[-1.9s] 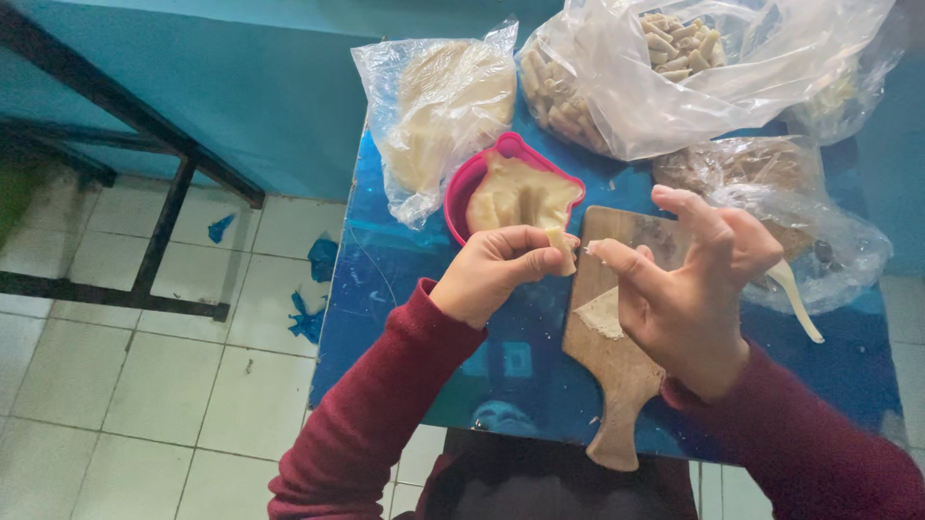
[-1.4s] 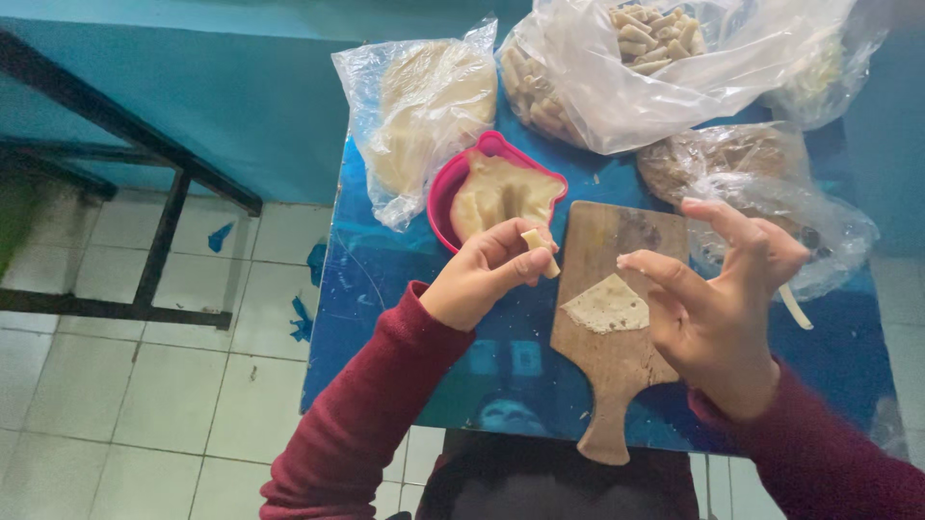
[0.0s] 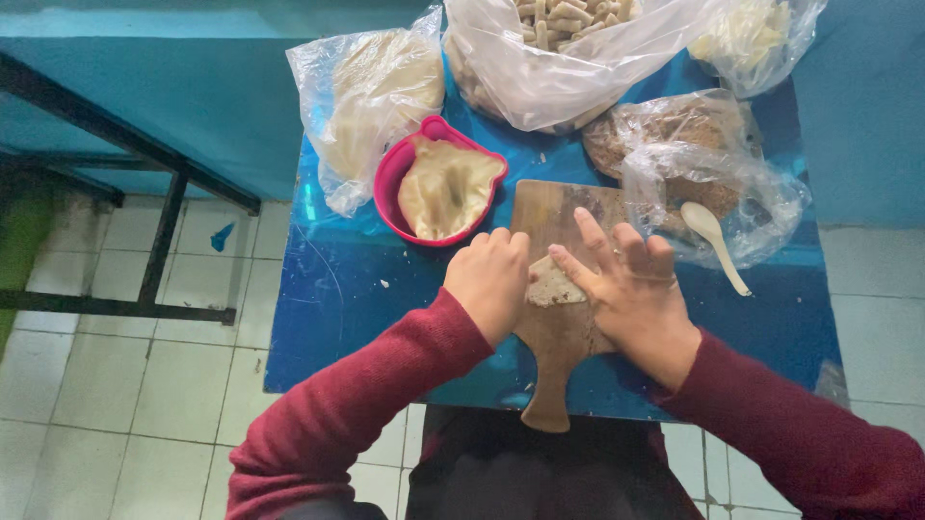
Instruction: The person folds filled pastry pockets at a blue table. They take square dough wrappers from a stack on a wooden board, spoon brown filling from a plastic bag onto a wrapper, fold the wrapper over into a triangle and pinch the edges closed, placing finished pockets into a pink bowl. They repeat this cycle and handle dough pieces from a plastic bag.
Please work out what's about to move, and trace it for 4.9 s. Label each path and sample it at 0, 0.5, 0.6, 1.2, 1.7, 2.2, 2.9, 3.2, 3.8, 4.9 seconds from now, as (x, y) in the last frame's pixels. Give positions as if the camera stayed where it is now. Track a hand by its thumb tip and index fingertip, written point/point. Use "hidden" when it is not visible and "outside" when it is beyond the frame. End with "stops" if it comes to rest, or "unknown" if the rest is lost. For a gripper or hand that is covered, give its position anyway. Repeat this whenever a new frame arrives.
cream plastic spoon: (714, 243) (714, 243) (714, 243) (714, 243) (713, 228) (698, 207) (600, 277) (584, 275) (588, 274) (729, 236)
left hand: (531, 279)/(519, 258) (530, 287)/(521, 273) (532, 286)/(523, 273) (533, 287)/(522, 274) (538, 291)/(535, 275) (539, 284)/(532, 267) (534, 289)/(533, 261) (535, 287)/(535, 258) (549, 301)/(543, 250) (553, 287)/(550, 243)
right hand: (597, 285)/(559, 249) (616, 319)/(570, 287) (626, 303)/(576, 270) (623, 310)/(569, 276) (723, 269)/(736, 243) (729, 213)/(723, 205) (659, 291)/(650, 277) (644, 297)/(634, 281) (647, 299)/(635, 282) (721, 261)/(736, 251)

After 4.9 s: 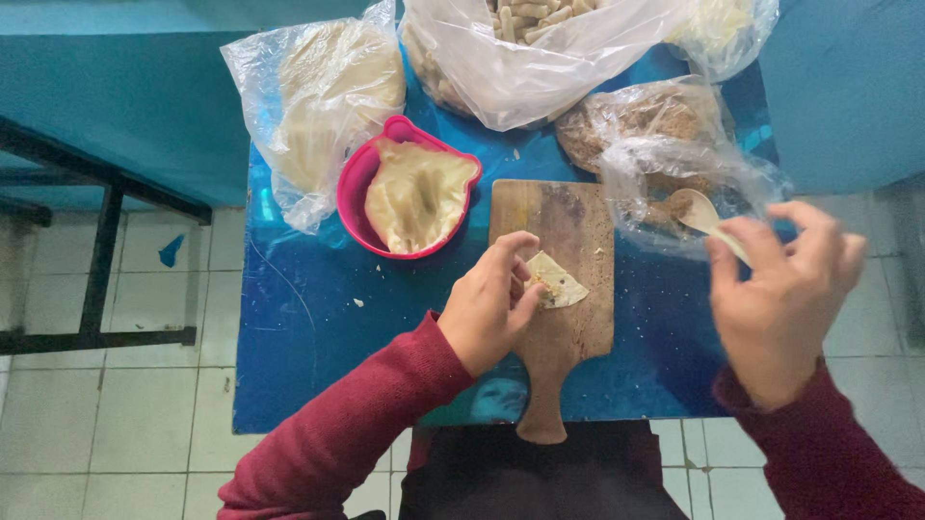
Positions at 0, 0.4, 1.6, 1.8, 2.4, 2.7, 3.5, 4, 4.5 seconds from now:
speckled pastry wrapper for a filled roll: (552, 283) (549, 281) (544, 271) (546, 271) (543, 267) (543, 267) (545, 263) (545, 261) hidden
left hand: (536, 289)/(530, 243) (535, 296)/(540, 242) (532, 312)/(535, 294) (534, 300)/(535, 290) (524, 291)/(530, 284) (526, 295)/(529, 285) (525, 284)/(528, 277) (525, 278)/(528, 272) (527, 273)/(535, 267)
right hand: (704, 250)/(719, 240) (578, 298)/(582, 286) (558, 288)/(559, 281) (561, 304)/(558, 288) (560, 287)/(556, 280) (557, 293)/(551, 282) (556, 282)/(550, 274) (555, 281)/(549, 272) (559, 270)/(554, 262)

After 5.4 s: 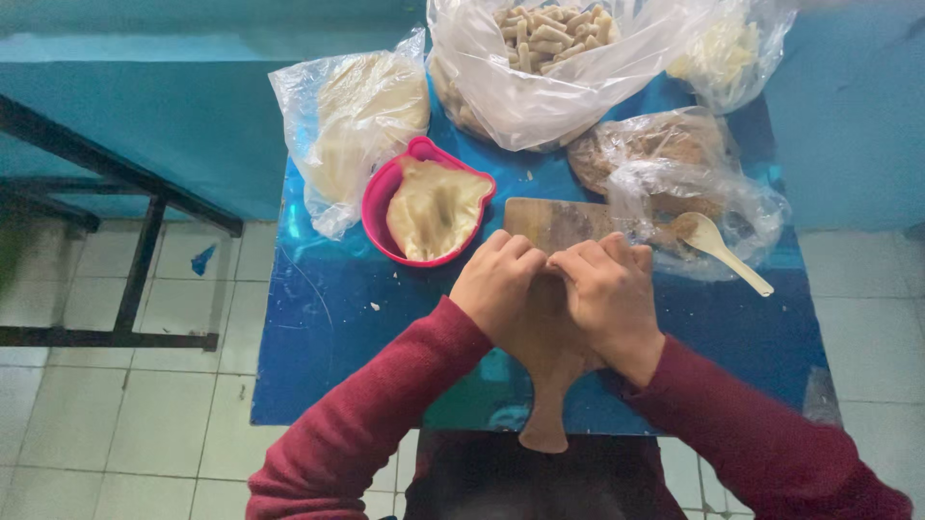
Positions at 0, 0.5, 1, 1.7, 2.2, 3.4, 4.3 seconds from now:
speckled pastry wrapper for a filled roll: hidden (558, 245) (600, 212) hidden hidden hidden hidden
clear plastic bag of dough wrappers: (354, 127) (354, 127) (354, 127) (354, 127) (353, 112) (316, 127) (343, 81)
stack of pale yellow dough wrappers: hidden hidden hidden hidden (350, 162) (320, 136) (620, 251)
left hand: (531, 280)/(536, 270) (538, 262)/(552, 233) (575, 225)/(591, 204) (375, 131)/(375, 88) (328, 157)/(312, 147) (271, 153)/(267, 143) (320, 94)/(305, 64)
right hand: (560, 272)/(553, 267) (569, 254)/(560, 232) outside (829, 163)/(858, 142) (686, 192)/(692, 177) (354, 155)/(337, 124) (637, 282)/(655, 245)

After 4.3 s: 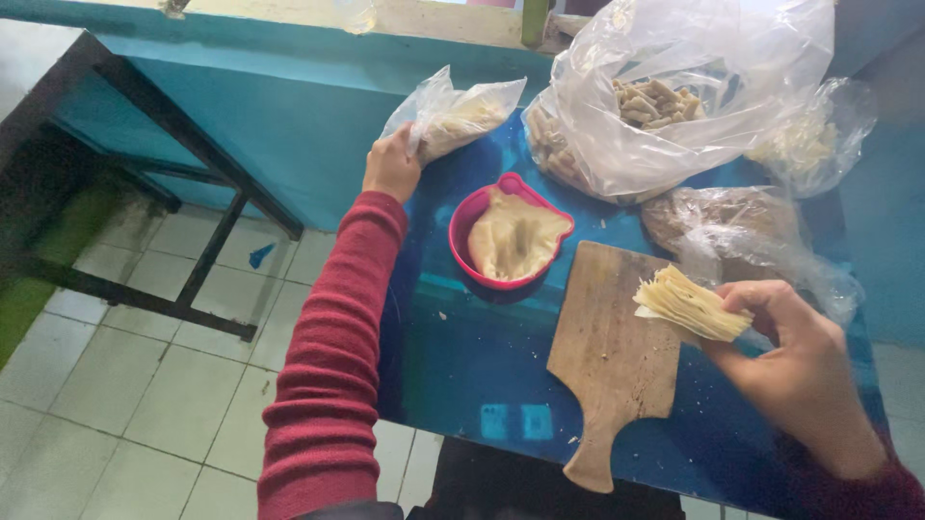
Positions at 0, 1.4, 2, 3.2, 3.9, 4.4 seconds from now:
clear plastic bag of dough wrappers: (454, 117) (457, 150) (457, 150) (463, 155) (462, 155) (452, 168)
stack of pale yellow dough wrappers: (689, 305) (631, 348) (622, 356) (588, 352) stops
thin triangular dough wrapper: hidden hidden (645, 321) (616, 295) (624, 297) (630, 293)
left hand: (432, 125)/(425, 99) (621, 334)/(632, 306) (598, 328)/(607, 304) (446, 206)/(448, 179) (447, 192)/(447, 182) (625, 275)/(632, 240)
right hand: (704, 337)/(727, 304) (645, 330)/(650, 312) (667, 318)/(680, 302) (636, 321)/(633, 311) (648, 305)/(658, 295) (657, 303)/(648, 267)

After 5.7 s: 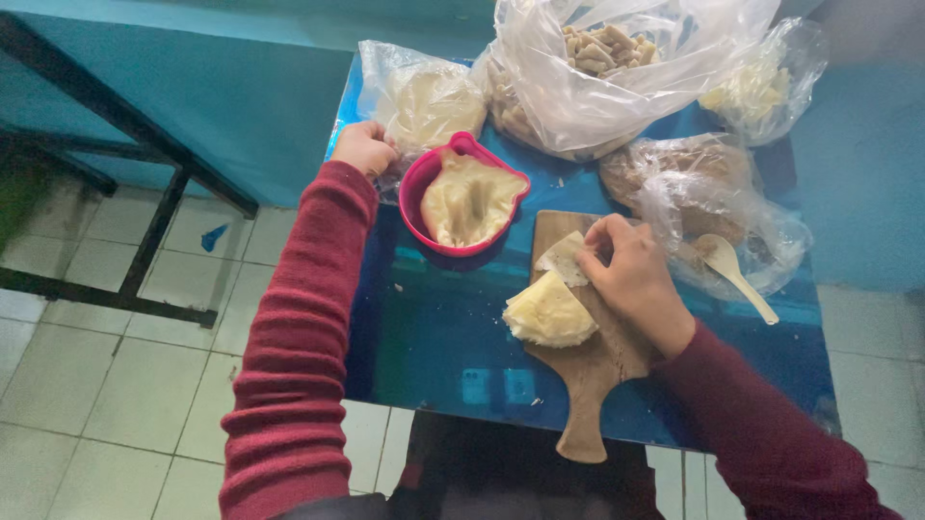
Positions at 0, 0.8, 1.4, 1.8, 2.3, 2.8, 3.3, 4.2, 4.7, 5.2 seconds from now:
stack of pale yellow dough wrappers: (549, 312) (554, 318) (547, 276) (560, 286) (568, 310) (570, 312) (570, 311) (568, 301) (527, 245) (536, 254)
thin triangular dough wrapper: (564, 259) (576, 264) (591, 246) (591, 246) (591, 246) (591, 246) (591, 246) (591, 246) (591, 246) hidden
thin triangular dough wrapper: hidden hidden hidden hidden hidden hidden hidden (588, 270) (575, 286) (584, 267)
left hand: (407, 145)/(403, 125) (557, 330)/(524, 291) (550, 284)/(548, 263) (545, 261)/(569, 267) (555, 289)/(578, 285) (563, 292)/(586, 292) (564, 290)/(587, 292) (556, 273)/(582, 274) (501, 230)/(523, 222) (511, 239)/(530, 224)
right hand: (580, 254)/(592, 241) (584, 275)/(571, 251) (600, 304)/(598, 287) (606, 292)/(616, 271) (595, 296)/(589, 279) (585, 300)/(582, 281) (593, 307)/(581, 286) (625, 297)/(628, 265) (590, 306)/(577, 242) (598, 281)/(610, 215)

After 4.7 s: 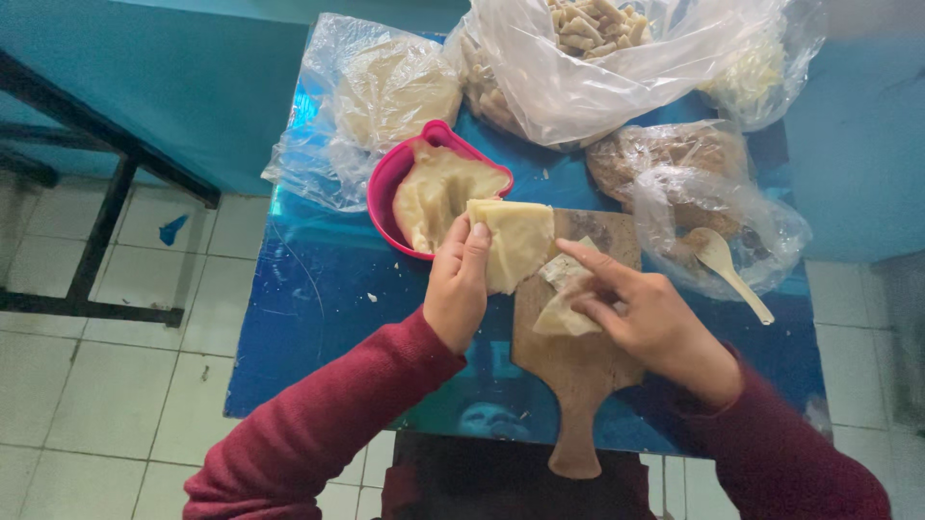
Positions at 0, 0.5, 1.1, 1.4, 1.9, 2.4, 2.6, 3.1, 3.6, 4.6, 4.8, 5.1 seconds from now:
stack of pale yellow dough wrappers: (510, 243) (520, 252) (557, 295) (557, 299) (560, 299) (557, 284) (558, 288) (565, 296) (527, 245) (527, 249) stops
thin triangular dough wrapper: (568, 309) (576, 279) (583, 262) stops
thin triangular dough wrapper: hidden hidden hidden hidden hidden (569, 304) (590, 282) (607, 274) (588, 342) (544, 351) (557, 317) (566, 303)
left hand: (482, 228)/(505, 217) (492, 237)/(513, 220) (537, 277)/(563, 262) (539, 277)/(566, 268) (545, 286)/(564, 267) (551, 294)/(565, 256) (562, 311)/(568, 254) (558, 328)/(576, 266) (525, 275)/(522, 216) stops
right hand: (579, 308)/(563, 240) (586, 279)/(598, 207) (580, 287)/(584, 268) (586, 299)/(577, 283) (584, 288)/(590, 264) (584, 304)/(584, 298) (609, 278)/(602, 279) (644, 266)/(633, 265) (616, 357)/(621, 333) (567, 342)/(572, 327) (578, 310)/(584, 291) (586, 301)/(589, 269)

